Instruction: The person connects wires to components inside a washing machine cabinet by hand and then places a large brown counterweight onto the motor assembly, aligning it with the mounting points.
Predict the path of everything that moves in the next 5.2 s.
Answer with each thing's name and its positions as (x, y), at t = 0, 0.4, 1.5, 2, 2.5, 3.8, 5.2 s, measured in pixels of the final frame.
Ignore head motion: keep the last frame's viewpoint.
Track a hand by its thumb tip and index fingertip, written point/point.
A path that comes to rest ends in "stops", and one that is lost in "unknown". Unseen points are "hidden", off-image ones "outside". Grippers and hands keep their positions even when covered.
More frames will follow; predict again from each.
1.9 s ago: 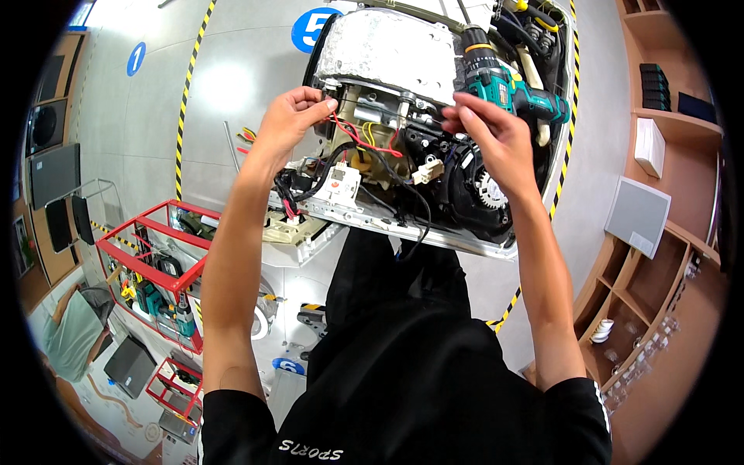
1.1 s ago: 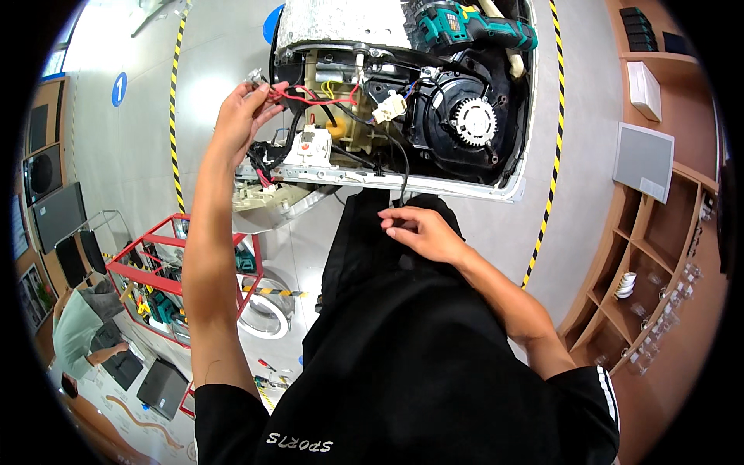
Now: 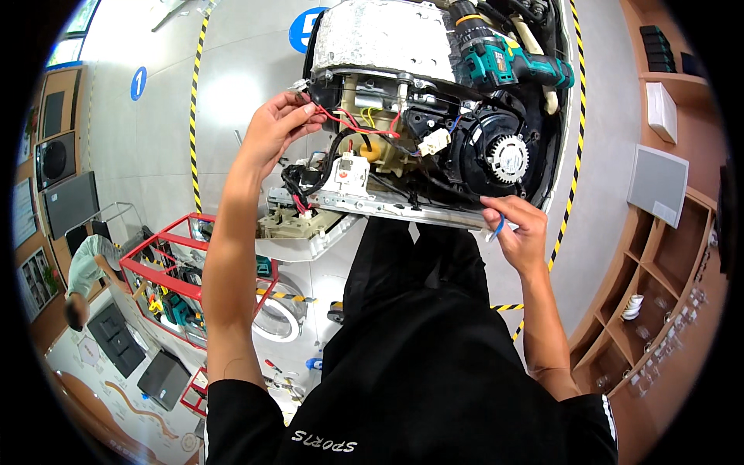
red wires with white connector: (342, 121) (350, 124) (353, 124) (328, 113) (348, 121) (352, 118) (339, 110)
black cable with blue wire end: (481, 205) (467, 195) (489, 179) (486, 214) (494, 225) (493, 234) (485, 194)
left hand: (310, 105)/(311, 102) (324, 153)/(326, 150) (322, 118)/(321, 104) (371, 142)/(374, 130) (346, 124)/(341, 120) (344, 145)/(351, 125) (297, 184)/(291, 169)
right hand: (483, 212)/(483, 197) (481, 195)/(472, 195) (493, 173)/(482, 166) (492, 191)/(480, 186) (500, 190)/(481, 186) (485, 198)/(463, 200) (530, 192)/(513, 189)

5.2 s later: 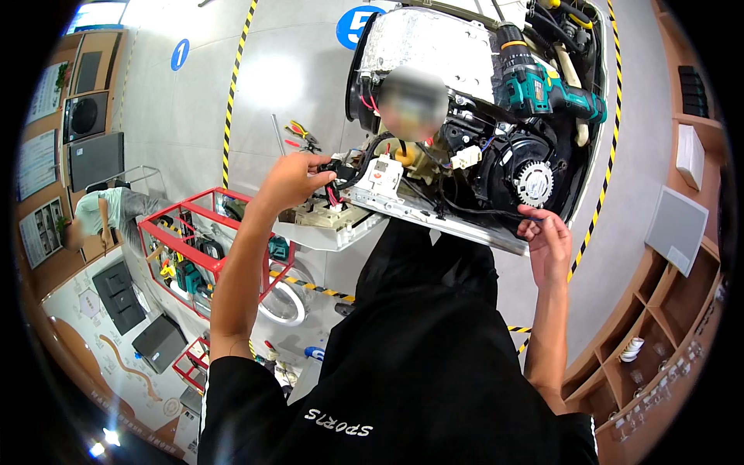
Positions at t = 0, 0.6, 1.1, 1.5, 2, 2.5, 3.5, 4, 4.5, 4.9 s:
black cable with blue wire end: (507, 214) (473, 218) (424, 211) (434, 207) stops
black wire harness bundle: (336, 177) (348, 170) (352, 170) (340, 169) stops
silver bolt: hidden hidden hidden hidden hidden hidden (512, 218) (535, 212) (523, 216) (529, 207)
left hand: (331, 176)/(327, 161) (334, 173)/(335, 151) (376, 194)/(383, 187) (369, 182)/(374, 171) (432, 244)/(434, 219) (464, 219)/(457, 225) (444, 178)/(436, 182) (439, 179)/(431, 181) (433, 184)/(423, 184) (431, 180)/(421, 180)
right hand: (549, 218)/(534, 213) (477, 221)/(479, 211) (411, 241)/(415, 216) (505, 284)/(506, 271) (521, 299)/(518, 299) (505, 274)/(507, 270) (497, 221)/(494, 220) (519, 213)/(515, 210) (510, 216)/(512, 216) (511, 209)/(520, 208)

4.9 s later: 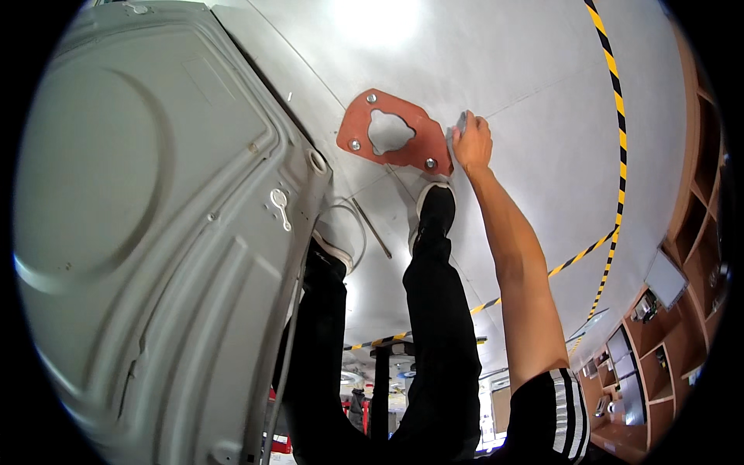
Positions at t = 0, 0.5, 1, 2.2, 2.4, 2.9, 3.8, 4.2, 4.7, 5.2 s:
brown counterweight: (396, 134) (394, 133) (412, 151) hidden hidden hidden hidden hidden hidden hidden
silver bolt: (464, 116) (479, 106) (479, 106) hidden hidden hidden hidden hidden hidden hidden
silver bolt: (430, 163) (433, 163) (445, 194) hidden hidden hidden hidden hidden hidden hidden
silver bolt: (372, 99) (374, 97) (397, 107) hidden hidden hidden hidden hidden hidden hidden
silver bolt: (355, 144) (357, 144) (365, 155) hidden hidden hidden hidden hidden hidden hidden
left hand: (154, 439)/(158, 430) (154, 447)/(156, 436) (162, 464)/(161, 451) unknown
right hand: (448, 131)/(462, 112) (416, 133)/(423, 114) (437, 153)/(447, 136) unknown

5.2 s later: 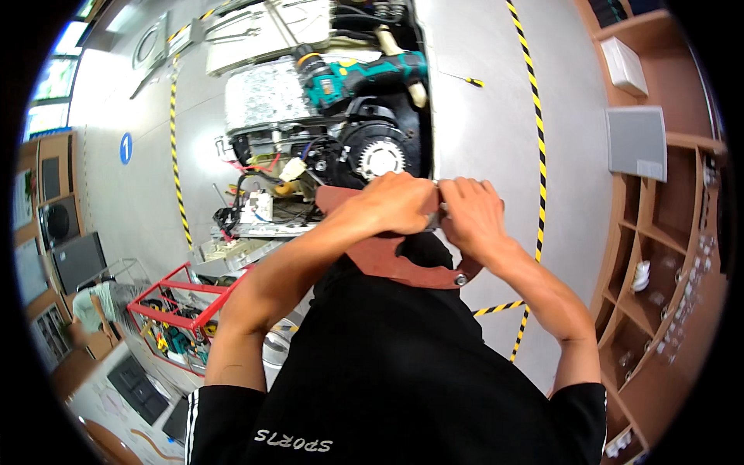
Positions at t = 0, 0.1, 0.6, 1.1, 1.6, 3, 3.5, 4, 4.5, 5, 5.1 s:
brown counterweight: (407, 238) (409, 237) (418, 228) (468, 250) (474, 252) (425, 188) (381, 183) (373, 176) (364, 175) stops
black cable with blue wire end: (293, 214) (293, 214) (293, 214) (293, 214) hidden (274, 222) (274, 222) (271, 223) hidden hidden hidden
silver bolt: hidden hidden hidden hidden (463, 212) (386, 159) (338, 163) (331, 155) (324, 157) (319, 154) (317, 154)
silver bolt: (460, 279) (459, 279) (463, 273) (493, 294) (484, 313) (461, 244) (423, 232) (415, 215) (409, 210) stops
left hand: (418, 218)/(416, 200) (420, 218)/(418, 203) (427, 215)/(433, 206) (417, 196)/(408, 168) (300, 187)/(308, 166) (314, 197)/(314, 190) (311, 201)/(307, 205) (314, 197)/(309, 201) (324, 184)/(308, 188) (329, 181)/(302, 185) (327, 184)/(300, 180)
right hand: (452, 210)/(444, 184) (457, 205)/(449, 188) (477, 202)/(466, 192) (511, 220)/(497, 209) (518, 251)/(511, 238) (465, 164)/(453, 155) (412, 157)/(401, 145) (400, 145)/(391, 137) (401, 145)/(394, 141) (392, 140)/(382, 135) (392, 140)/(381, 132)

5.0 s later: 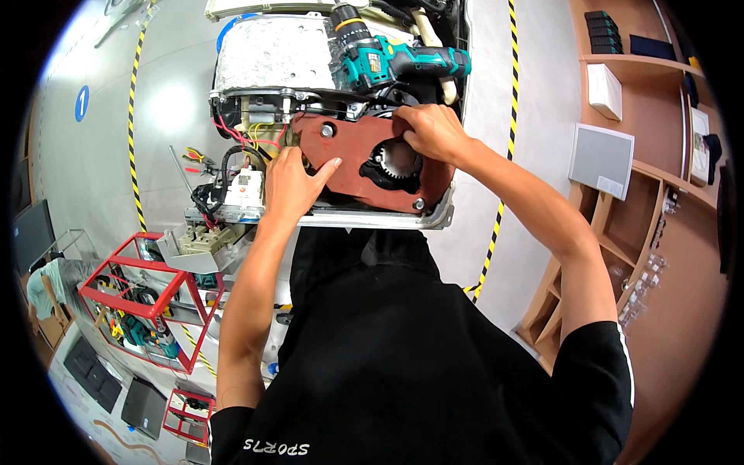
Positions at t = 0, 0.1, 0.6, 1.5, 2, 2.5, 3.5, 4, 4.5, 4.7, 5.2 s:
silver bolt: (328, 130) (326, 130) (319, 126) (317, 127) (324, 125) (312, 128) (318, 127) (321, 136) (332, 131) stops
silver bolt: hidden hidden hidden hidden hidden (426, 126) (431, 127) (432, 126) (441, 128) stops
left hand: (335, 163)/(300, 162) (334, 166)/(301, 158) (348, 196)/(365, 179) (356, 192)/(361, 186) (369, 184)/(368, 182) (353, 196)/(361, 180) (330, 188)/(341, 128) (339, 188)/(348, 146) (342, 187)/(355, 144) (341, 186)/(352, 145) (340, 188)/(348, 146)
right hand: (411, 130)/(401, 123) (411, 131)/(400, 119) (406, 129)/(401, 116) (400, 123)/(395, 112) (404, 120)/(402, 108) (467, 155)/(478, 138) (385, 198)/(384, 185) (391, 201)/(390, 183) (395, 201)/(396, 182) (394, 204)/(395, 184) (402, 199)/(401, 184)

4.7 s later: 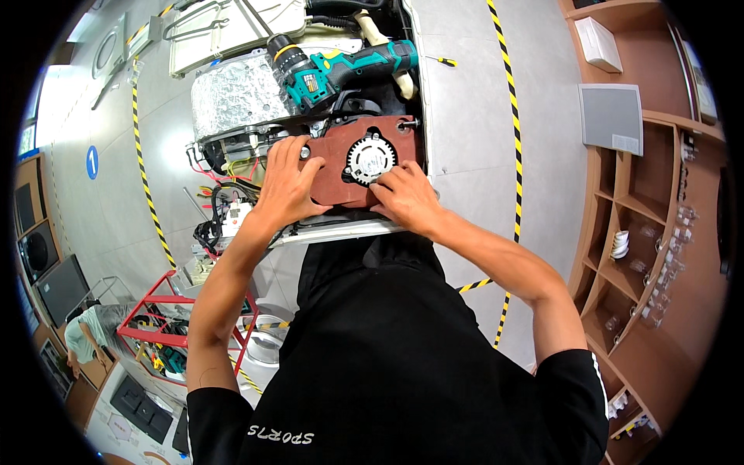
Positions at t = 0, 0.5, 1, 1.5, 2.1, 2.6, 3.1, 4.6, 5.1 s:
silver bolt: (305, 152) (306, 150) (307, 148) (309, 148) (338, 132) hidden hidden hidden hidden
left hand: (324, 202)/(322, 161) (324, 203)/(318, 164) (300, 183)/(278, 159) (316, 191)/(281, 151) (316, 188)/(283, 151) (324, 201)/(316, 171) (350, 202)/(351, 178) (324, 211)/(324, 185) (330, 206)/(296, 150)
right hand: (380, 209)/(376, 189) (387, 202)/(381, 188) (394, 140)/(394, 124) (323, 162)/(319, 147) (342, 136)/(345, 129) (409, 178)/(417, 175) (418, 190)/(421, 189) (383, 142)/(389, 126) (382, 127)/(389, 118)

